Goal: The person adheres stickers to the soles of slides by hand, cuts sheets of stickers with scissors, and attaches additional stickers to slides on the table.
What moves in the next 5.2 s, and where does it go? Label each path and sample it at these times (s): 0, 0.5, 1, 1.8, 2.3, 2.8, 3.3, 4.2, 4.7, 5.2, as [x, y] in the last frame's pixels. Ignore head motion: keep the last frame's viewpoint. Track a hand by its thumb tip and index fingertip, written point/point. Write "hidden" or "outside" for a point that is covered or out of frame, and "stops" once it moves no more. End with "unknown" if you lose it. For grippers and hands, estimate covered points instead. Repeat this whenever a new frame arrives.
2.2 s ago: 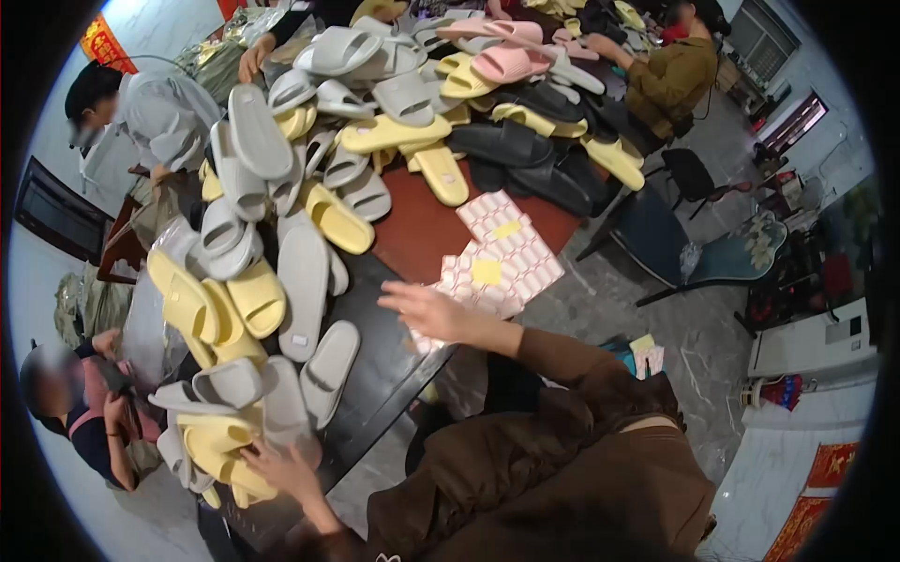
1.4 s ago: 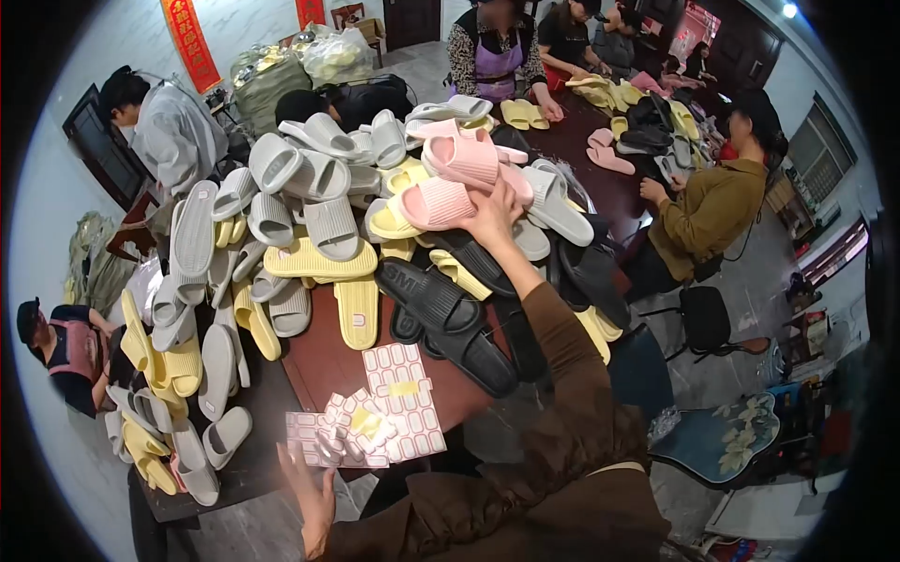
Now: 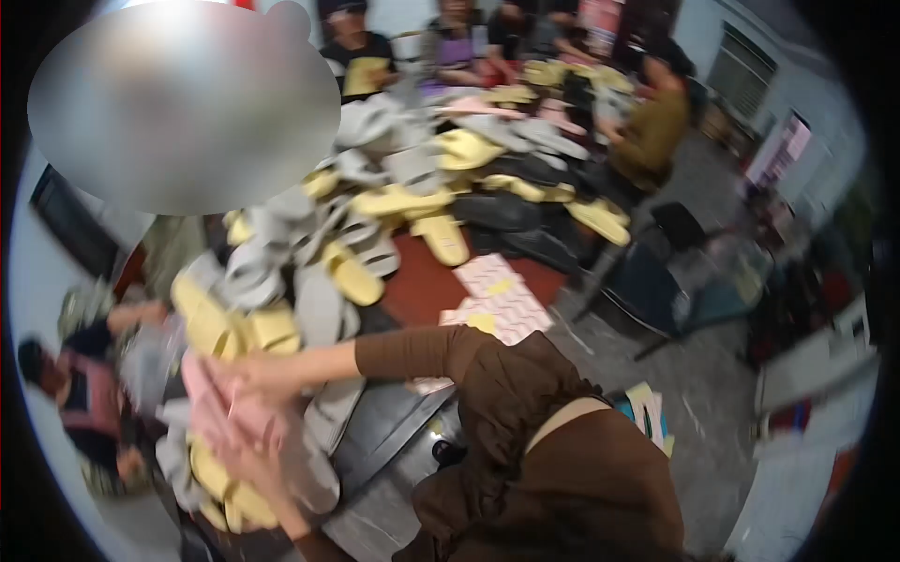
pair of light gray slides: hidden hidden hidden [421, 157] [386, 201] [387, 220] [196, 287] [166, 448] [173, 433] [173, 397]
bunch of red-bordered sticker sheets with yellow patch: [467, 323] [467, 323] [467, 323] [467, 323] [467, 323] [467, 323] [467, 323] [467, 323] [467, 323] [453, 347]
left hand: [273, 432]/[231, 418] [424, 396]/[395, 372] [534, 351]/[537, 315] [510, 372]/[484, 346] [459, 448]/[426, 436] [393, 481]/[363, 477] [295, 471]/[268, 462] [178, 444]/[152, 437] [175, 434]/[157, 423] [188, 430]/[185, 411]
right hand: [256, 402]/[240, 403] [537, 295]/[530, 286] [682, 270]/[665, 261] [492, 157]/[474, 124] [431, 224]/[423, 185] [427, 228]/[423, 203] [226, 291]/[223, 309] [169, 428]/[175, 414] [382, 362]/[370, 354] [471, 337]/[467, 336]

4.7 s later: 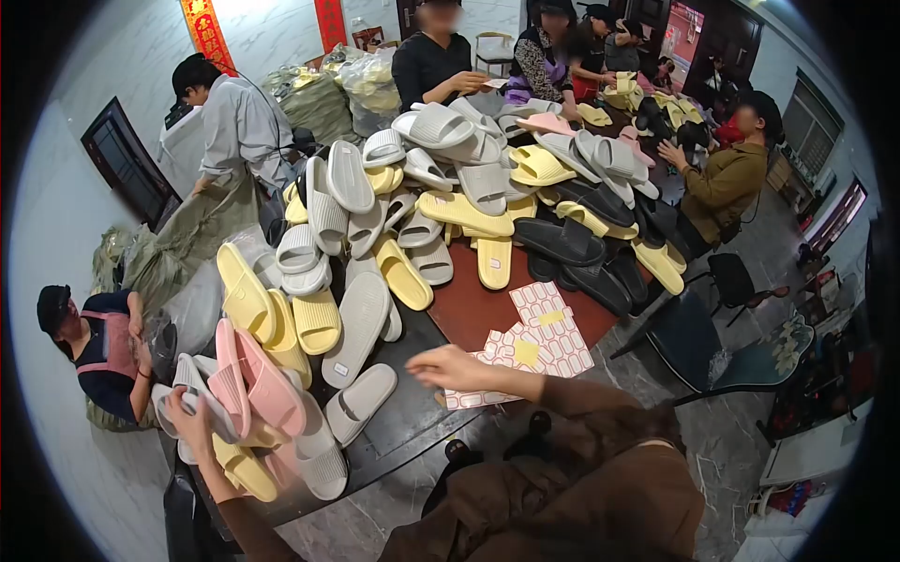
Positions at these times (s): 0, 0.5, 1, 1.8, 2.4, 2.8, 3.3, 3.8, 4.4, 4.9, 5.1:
pair of pink slides: [253, 379] [255, 387] [289, 389] [257, 393] stops
pair of light gray slides: [191, 396] [199, 362] [200, 373] stops
red-bordered sticker sheet with yellow strip: [551, 327] [551, 327] [552, 330] [515, 348] [489, 361] [494, 359] [507, 343] [439, 380] [441, 381] stops
bunch of red-bordered sticker sheets with yellow patch: [495, 368] [490, 369] [501, 367] [477, 378] [432, 391] [444, 390] [436, 381] [437, 387] hidden hidden hidden
left hand: [193, 400]/[177, 385] [207, 398]/[208, 379] [310, 373]/[304, 340] [524, 404]/[527, 372] [454, 423]/[467, 405] [465, 429]/[478, 413] [454, 428]/[460, 402] [468, 396]/[454, 370] [465, 378]/[445, 358] [576, 315]/[562, 297] [582, 325]/[567, 313]
right hand: [418, 376]/[407, 366] [511, 367]/[507, 365] [586, 319]/[583, 311] [538, 339]/[523, 320] [483, 349]/[469, 333] [486, 330]/[480, 314] [502, 312]/[491, 306] [423, 339]/[409, 330] [606, 200]/[604, 191] [577, 129]/[570, 116] [560, 129]/[555, 127]

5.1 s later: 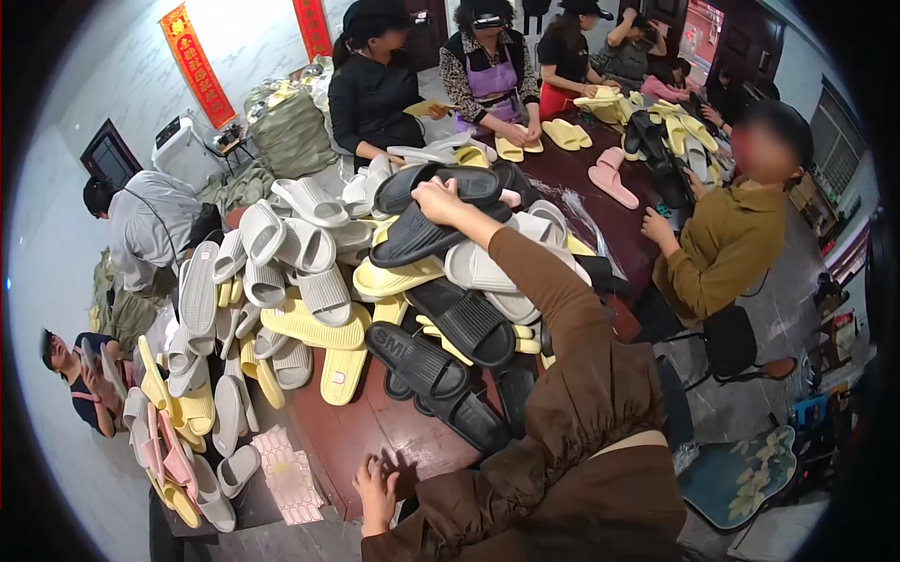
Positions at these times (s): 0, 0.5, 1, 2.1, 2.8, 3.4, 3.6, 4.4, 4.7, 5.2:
pair of black slides: [436, 211] [421, 149] [365, 217] [304, 457] [184, 450] [173, 434] [175, 434] [200, 440] [203, 444] [209, 452]
left hand: [398, 476]/[384, 460] [367, 466]/[356, 453] [347, 487]/[336, 474] [346, 483]/[303, 479] [228, 484]/[214, 469] [193, 454]/[191, 450] [198, 456]/[200, 452] [225, 463]/[235, 463] [221, 462]/[235, 469] [243, 461]/[245, 462]
right hand: [424, 207]/[420, 201] [422, 154]/[414, 129] [385, 189]/[357, 191] [311, 434]/[305, 430] [205, 452]/[189, 423] [166, 435]/[162, 420] [174, 437]/[163, 424] [312, 481]/[304, 472] [345, 460]/[335, 450] [401, 404]/[386, 391]

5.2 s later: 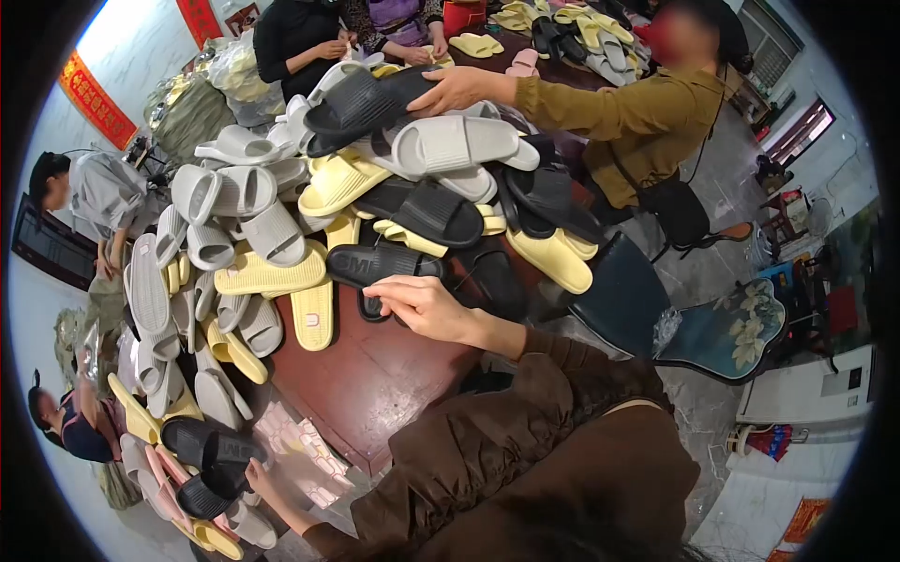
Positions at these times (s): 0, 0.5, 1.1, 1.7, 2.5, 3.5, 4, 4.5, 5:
pair of black slides: [368, 107] [368, 107] [339, 90] [308, 136] [329, 395] [346, 359] stops
left hand: [250, 457]/[252, 458] [318, 403]/[307, 396] [341, 379]/[329, 368] [318, 315]/[293, 294] [293, 429]/[310, 400] [324, 387]/[290, 383] [319, 384]/[294, 379] [326, 384]/[293, 378] [351, 385]/[316, 377]
right hand: [391, 300]/[372, 289] [417, 118]/[409, 97] [337, 49]/[325, 44] [346, 31]/[317, 40] [331, 340]/[321, 348] [374, 340]/[369, 323] [377, 339]/[373, 319] [379, 347]/[379, 325] [362, 355]/[361, 335]

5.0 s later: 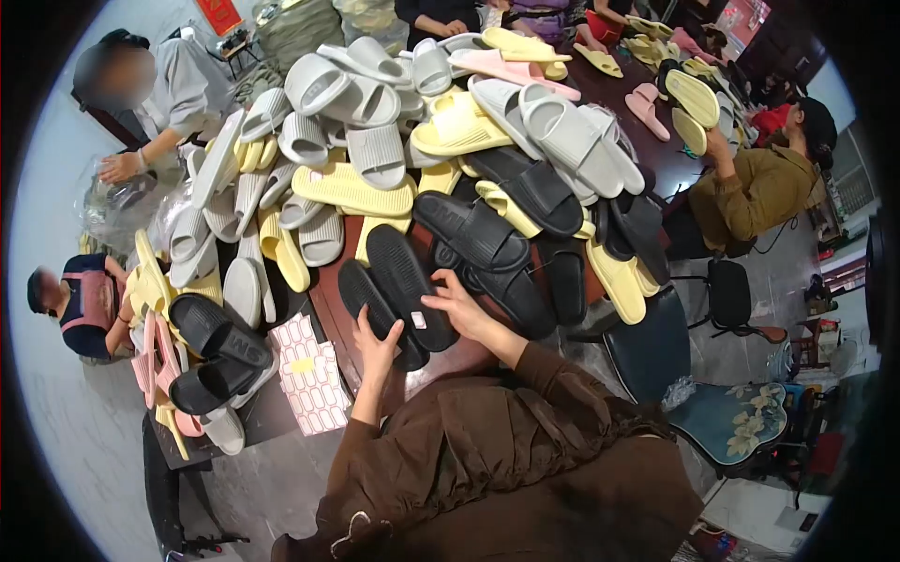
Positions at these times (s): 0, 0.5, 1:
right hand: [424, 299]/[428, 280] [404, 310]/[408, 288] [411, 315]/[419, 290]

